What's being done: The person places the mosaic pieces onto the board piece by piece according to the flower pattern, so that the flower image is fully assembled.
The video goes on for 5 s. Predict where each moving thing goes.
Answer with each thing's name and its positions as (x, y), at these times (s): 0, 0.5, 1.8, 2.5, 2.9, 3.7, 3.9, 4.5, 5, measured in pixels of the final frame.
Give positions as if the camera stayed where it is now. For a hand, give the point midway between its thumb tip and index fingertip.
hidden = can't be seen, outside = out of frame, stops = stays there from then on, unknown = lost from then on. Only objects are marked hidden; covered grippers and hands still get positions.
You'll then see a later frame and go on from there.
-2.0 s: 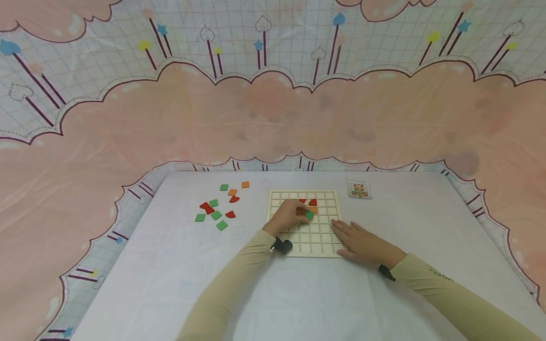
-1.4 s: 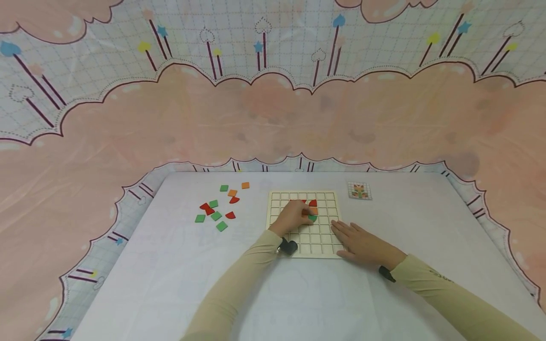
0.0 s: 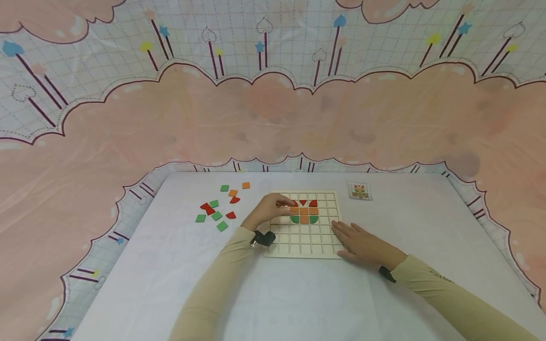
green square tile: (217, 216) (217, 216) (217, 216) (220, 217) (220, 217) (251, 207) (267, 208) (298, 222) (304, 227)
left hand: (288, 209) (248, 198) (215, 214) (213, 218) (214, 217) (245, 209) (260, 210) (291, 223) (298, 227)

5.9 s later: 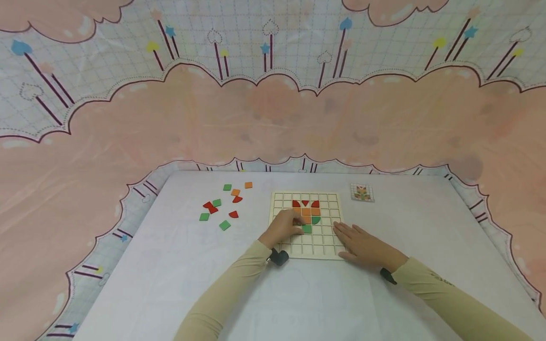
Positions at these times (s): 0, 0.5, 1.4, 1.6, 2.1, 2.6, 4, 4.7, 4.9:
left hand: (300, 229) (298, 228) (244, 205) (235, 207) (229, 213) (229, 215) (239, 216) (236, 216) (232, 216)

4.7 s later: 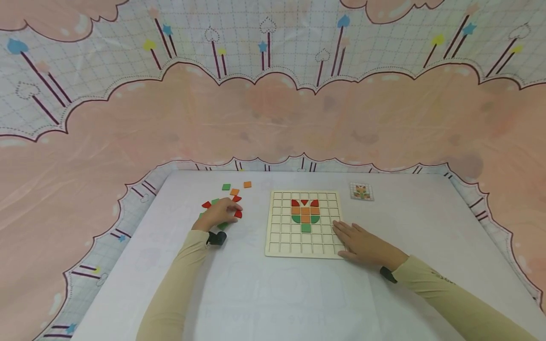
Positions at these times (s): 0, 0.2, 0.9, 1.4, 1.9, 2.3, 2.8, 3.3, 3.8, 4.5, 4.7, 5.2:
red quarter-circle tile: (238, 214) (238, 214) (238, 214) (245, 209) (282, 219) (294, 226) stops
red quarter-circle tile: (236, 198) (236, 198) (236, 198) (236, 198) (236, 198) (236, 198) (236, 198) (236, 198) (236, 198) (236, 198) (238, 200) (244, 206)
left hand: (235, 215) (231, 215) (232, 216) (239, 211) (276, 218) (288, 226) (288, 227) (287, 227) (253, 210) (231, 199) (233, 201) (241, 205)

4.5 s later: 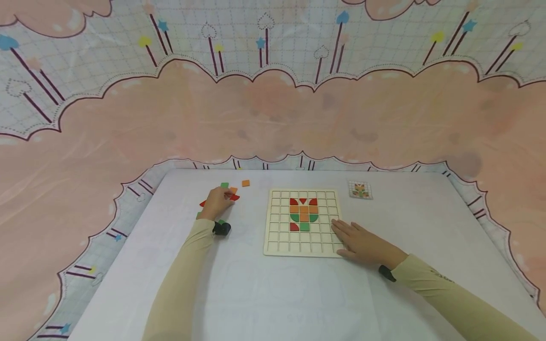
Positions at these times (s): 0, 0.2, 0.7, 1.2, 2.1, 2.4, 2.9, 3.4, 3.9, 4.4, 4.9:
red quarter-circle tile: (235, 197) (236, 199) (242, 205) (242, 205) (243, 207) (243, 207) (248, 208) stops
left hand: (229, 198) (231, 200) (239, 204) (240, 209) (237, 209) (238, 208) (240, 209) (244, 211) (279, 223) (288, 227) (267, 212)

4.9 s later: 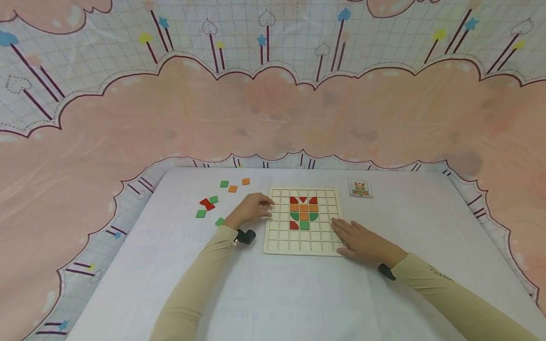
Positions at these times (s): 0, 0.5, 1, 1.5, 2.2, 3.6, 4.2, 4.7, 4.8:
red quarter-circle tile: (250, 207) (251, 207) (255, 208) (255, 209) (289, 215) (316, 226) stops
left hand: (267, 211) (244, 210) (250, 210) (251, 210) (286, 216) (310, 227) (286, 213) (239, 211) (233, 213)

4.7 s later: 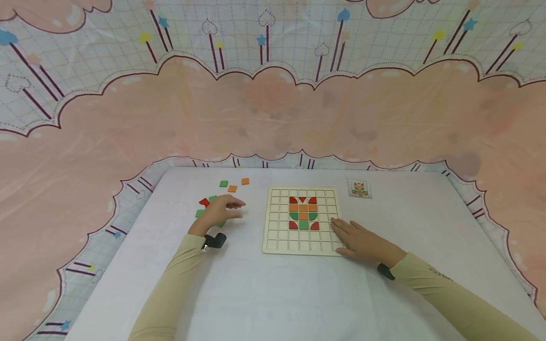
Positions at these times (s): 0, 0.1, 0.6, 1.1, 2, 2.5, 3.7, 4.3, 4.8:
green square tile: (221, 224) (221, 224) (221, 224) (221, 223) (223, 222) (247, 218) (283, 224) stops
left hand: (239, 211) (233, 213) (214, 222) (216, 222) (216, 222) (241, 219) (277, 224) (275, 220) (221, 195)

